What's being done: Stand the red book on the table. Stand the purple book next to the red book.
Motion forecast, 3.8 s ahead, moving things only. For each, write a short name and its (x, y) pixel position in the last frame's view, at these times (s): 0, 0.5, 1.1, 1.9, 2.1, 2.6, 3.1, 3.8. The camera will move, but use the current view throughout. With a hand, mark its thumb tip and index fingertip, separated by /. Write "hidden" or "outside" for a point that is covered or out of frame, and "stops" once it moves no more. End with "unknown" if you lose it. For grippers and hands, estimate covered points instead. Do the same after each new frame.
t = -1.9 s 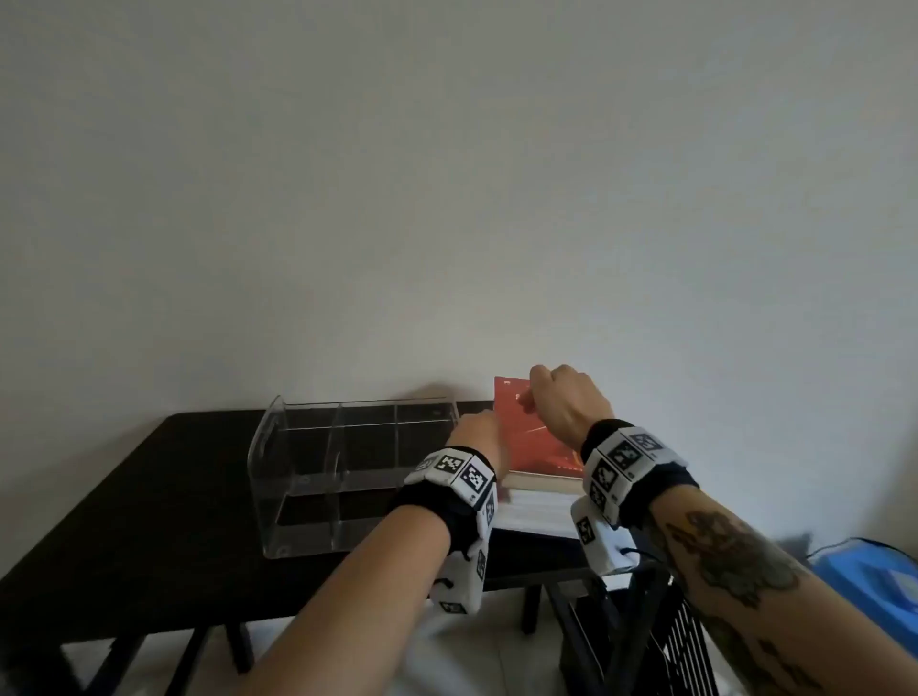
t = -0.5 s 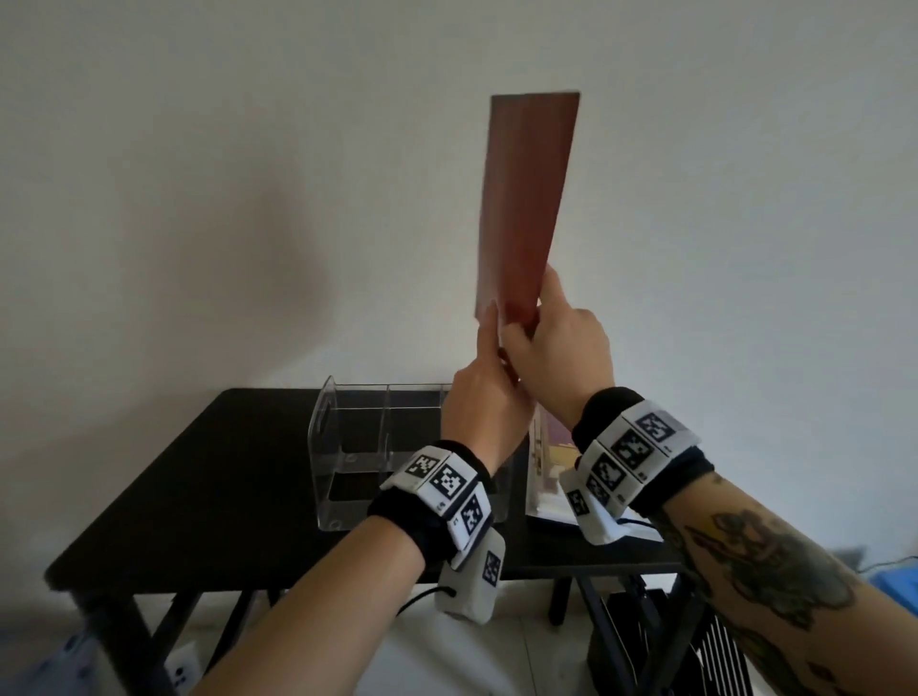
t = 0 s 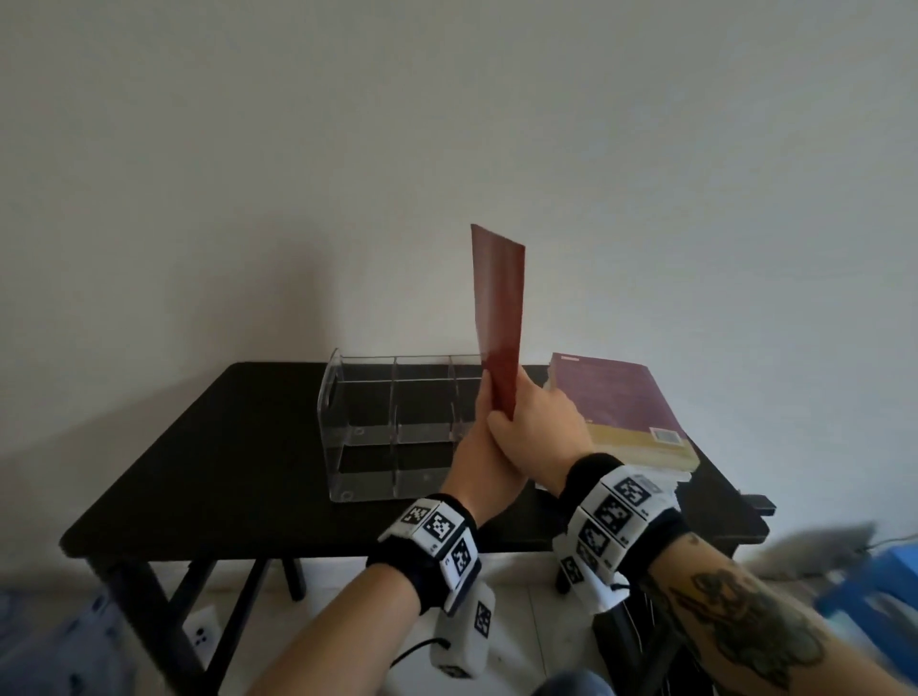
thin red book: (499, 319) (512, 360) (527, 373) stops
thick purple book: (617, 408) (617, 408) (617, 408) (616, 405) (616, 405) (621, 410) (629, 413) (801, 101)
left hand: (527, 458)/(515, 410) (535, 423)/(560, 431) (548, 494)/(511, 399) (541, 503)/(511, 395) (540, 502)/(510, 396) (540, 500)/(509, 397) (540, 502)/(509, 396) (545, 501)/(510, 389)
right hand: (496, 406)/(493, 370) (499, 434)/(509, 391) (625, 413)/(652, 404) (640, 422)/(670, 423) (644, 421)/(675, 420) (656, 423)/(684, 432) (664, 407)/(680, 413) (666, 215)/(738, 206)

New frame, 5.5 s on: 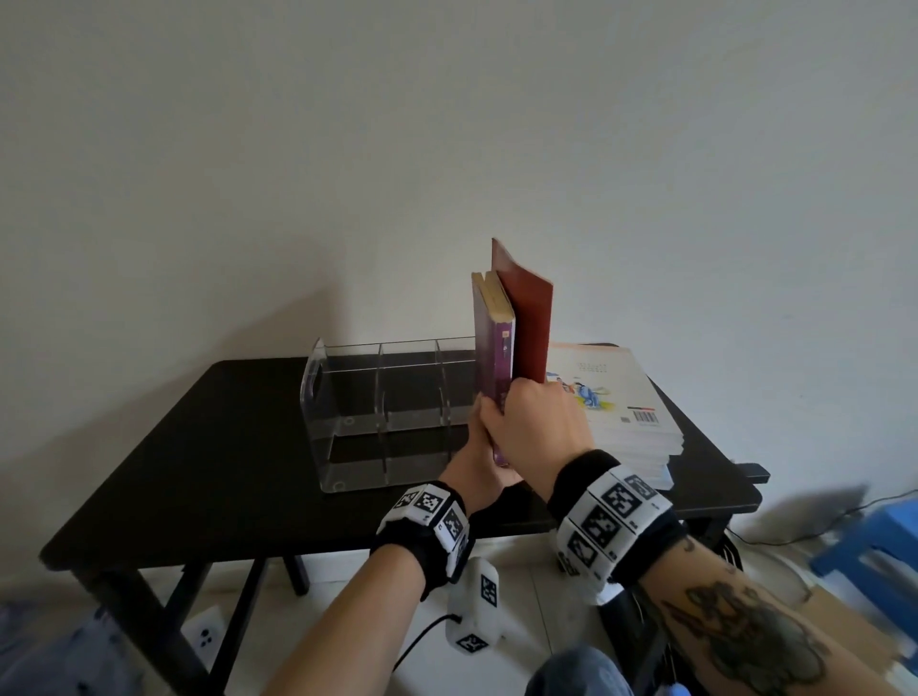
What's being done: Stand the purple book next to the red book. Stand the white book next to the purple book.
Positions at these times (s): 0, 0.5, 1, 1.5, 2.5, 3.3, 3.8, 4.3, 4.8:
thin red book: (528, 337) (534, 335) (527, 344) (523, 360) stops
thick purple book: (493, 359) (491, 352) (496, 360) (496, 362) (496, 364) (499, 416) (505, 384) (510, 352) (506, 355)
illustrated white book with pink border: (610, 395) (610, 395) (610, 395) (610, 395) (617, 378) (557, 240) (485, 328) (484, 348) (481, 356)
left hand: (516, 464)/(491, 413) (504, 460)/(475, 390) (505, 452)/(485, 393) (502, 461)/(480, 391) (501, 464)/(481, 389) (493, 464)/(478, 402) (506, 462)/(488, 411) (495, 454)/(491, 432) (502, 465)/(487, 411)
right hand: (486, 390)/(514, 416) (495, 400)/(505, 415) (504, 440)/(523, 451) (558, 408)/(572, 424) (654, 360)/(667, 381) (507, 348)/(502, 375) (486, 404)/(488, 407) (480, 416)/(494, 434) (479, 422)/(492, 449)

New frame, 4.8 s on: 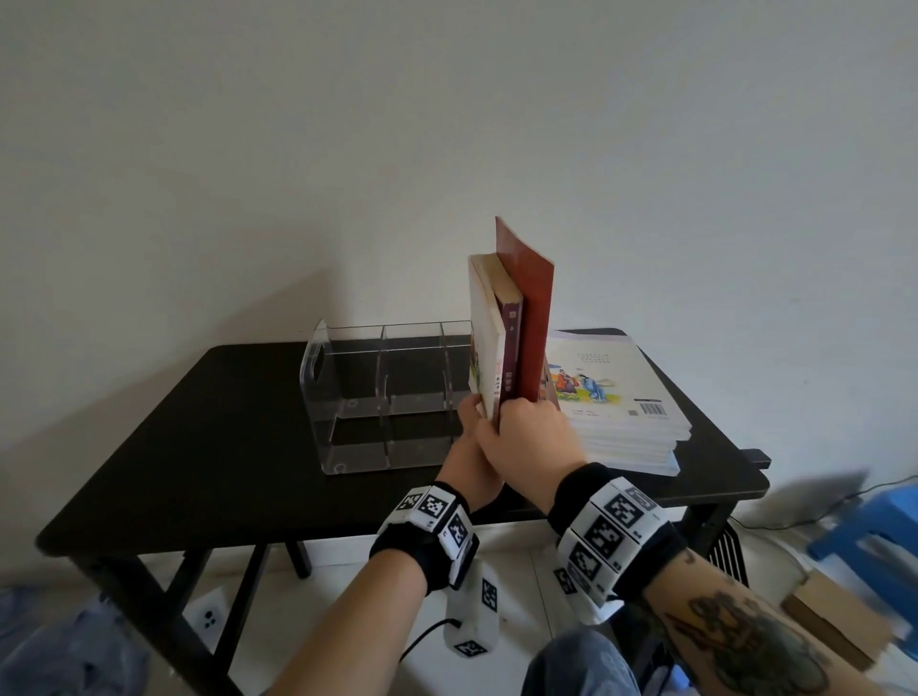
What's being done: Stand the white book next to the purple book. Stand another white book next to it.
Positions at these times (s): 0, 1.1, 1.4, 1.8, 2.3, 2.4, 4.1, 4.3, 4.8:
thick purple book: (509, 339) (511, 357) (510, 355) (510, 354) (508, 351) stops
illustrated white book with lavender border: (610, 382) (610, 382) (610, 382) (619, 385) (704, 217) (717, 189) (477, 337) stops
left hand: (505, 451)/(490, 397) (508, 448)/(483, 383) (511, 447)/(483, 386) (514, 448)/(483, 386) (508, 446)/(477, 375) (511, 446)/(478, 372) (496, 453)/(488, 405) (499, 453)/(482, 396) (516, 446)/(490, 402)
right hand: (482, 408)/(495, 435) (550, 412)/(557, 434) (620, 390)/(647, 385) (645, 404)/(679, 407) (677, 287)/(685, 295) (643, 295)/(634, 295) (485, 408)/(492, 420) (488, 422)/(493, 429) (484, 424)/(496, 444)

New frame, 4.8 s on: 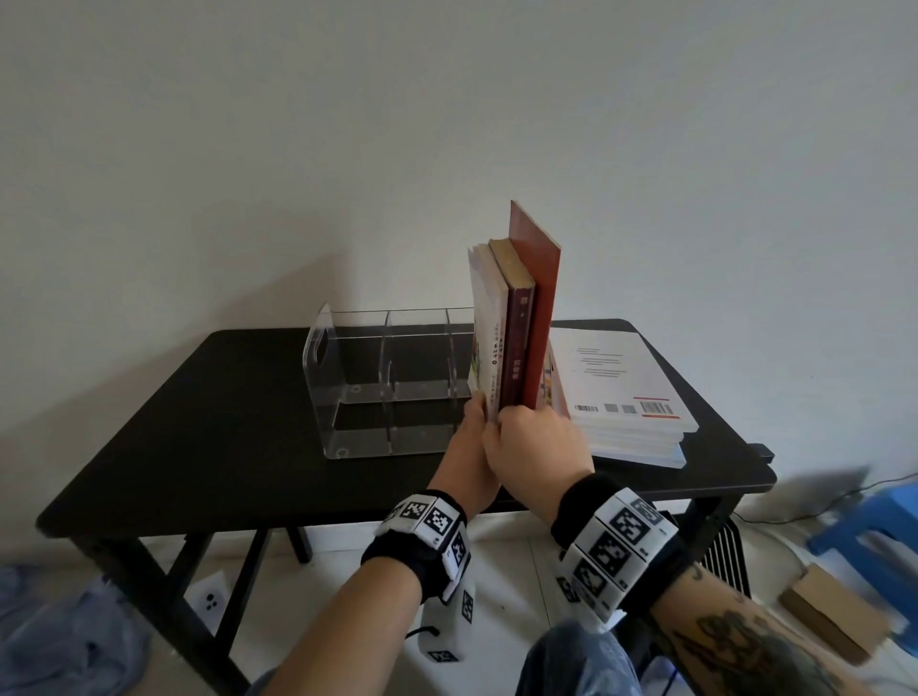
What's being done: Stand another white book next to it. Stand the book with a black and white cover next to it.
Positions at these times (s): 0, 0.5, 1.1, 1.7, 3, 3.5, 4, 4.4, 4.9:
plain white paperback book: (615, 377) (615, 377) (611, 374) (685, 252) (486, 306) (476, 330) (475, 328) (473, 324) (479, 336)
left hand: (520, 435)/(494, 391) (522, 429)/(486, 360) (511, 449)/(486, 369) (523, 449)/(489, 366) (542, 460)/(511, 396) unknown
right hand: (488, 413)/(500, 433) (501, 428)/(516, 453) (632, 397)/(680, 398) (704, 283)/(710, 290) (477, 386)/(497, 372) (468, 388)/(488, 396) (476, 400)/(488, 414) (472, 393)/(482, 403) (490, 434)/(486, 444)

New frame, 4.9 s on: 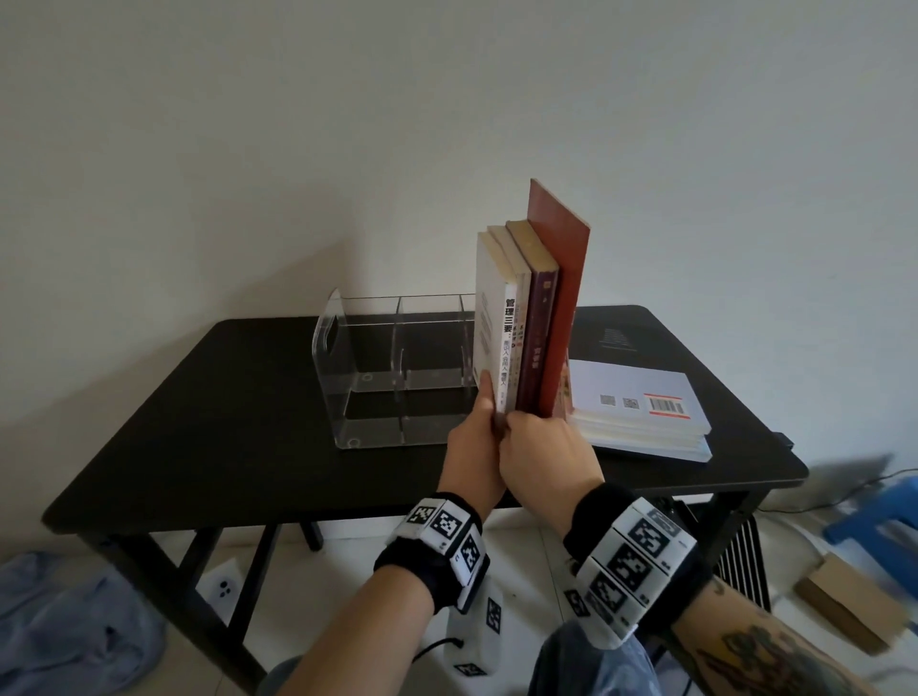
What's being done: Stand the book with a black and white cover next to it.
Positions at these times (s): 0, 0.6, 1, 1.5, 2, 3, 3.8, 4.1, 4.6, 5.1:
black and white book: (627, 369) (627, 369) (627, 369) (627, 369) (625, 373) (787, 135) (506, 266) (487, 290) (486, 318) (481, 326)
left hand: (511, 413)/(503, 369) (512, 414)/(512, 389) (492, 408)/(487, 388) (493, 416)/(488, 398) (490, 415)/(485, 396) (495, 418)/(482, 365) (491, 410)/(488, 383) (489, 421)/(470, 397) (512, 438)/(488, 401) (492, 423)/(466, 385)
right hand: (506, 427)/(502, 437) (521, 417)/(559, 423) (535, 414)/(544, 407) (573, 405)/(601, 388) (631, 392)/(674, 390) (680, 235)/(679, 213) (490, 352)/(510, 386) (478, 362)/(494, 375) (487, 396)/(498, 418) (485, 421)/(498, 437)

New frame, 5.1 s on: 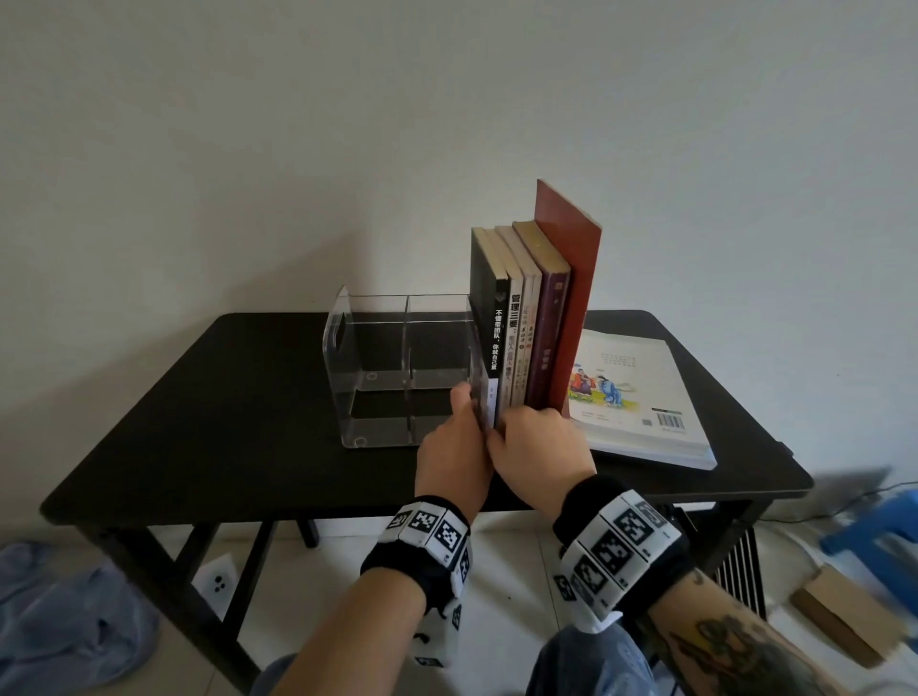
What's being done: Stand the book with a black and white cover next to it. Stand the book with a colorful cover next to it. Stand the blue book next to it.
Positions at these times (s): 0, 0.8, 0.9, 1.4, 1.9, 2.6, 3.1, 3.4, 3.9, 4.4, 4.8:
black and white book: (489, 326) (490, 329) (490, 329) (492, 328) (490, 329) (477, 273) (509, 320) stops
white book with colorful illustration: (634, 390) (626, 386) (634, 385) (658, 344) (811, 153) (497, 273) (490, 317) (487, 313) (485, 317) (483, 322) (487, 327)
left hand: (496, 424)/(471, 385) (499, 428)/(476, 392) (499, 429)/(476, 392) (497, 428)/(478, 392) (496, 423)/(478, 390) (489, 425)/(472, 396) (506, 426)/(484, 391) (499, 431)/(483, 391) (492, 422)/(481, 386) (479, 423)/(477, 390) (489, 429)/(479, 404)
right hand: (490, 422)/(502, 439) (643, 402)/(687, 427) (652, 406)/(696, 422) (694, 341)/(693, 360) (660, 254)/(636, 248) (486, 367)/(493, 354) (474, 395)/(499, 417) (480, 386)/(492, 401) (497, 416)/(496, 426) (491, 425)/(494, 438) (590, 405)/(590, 418)

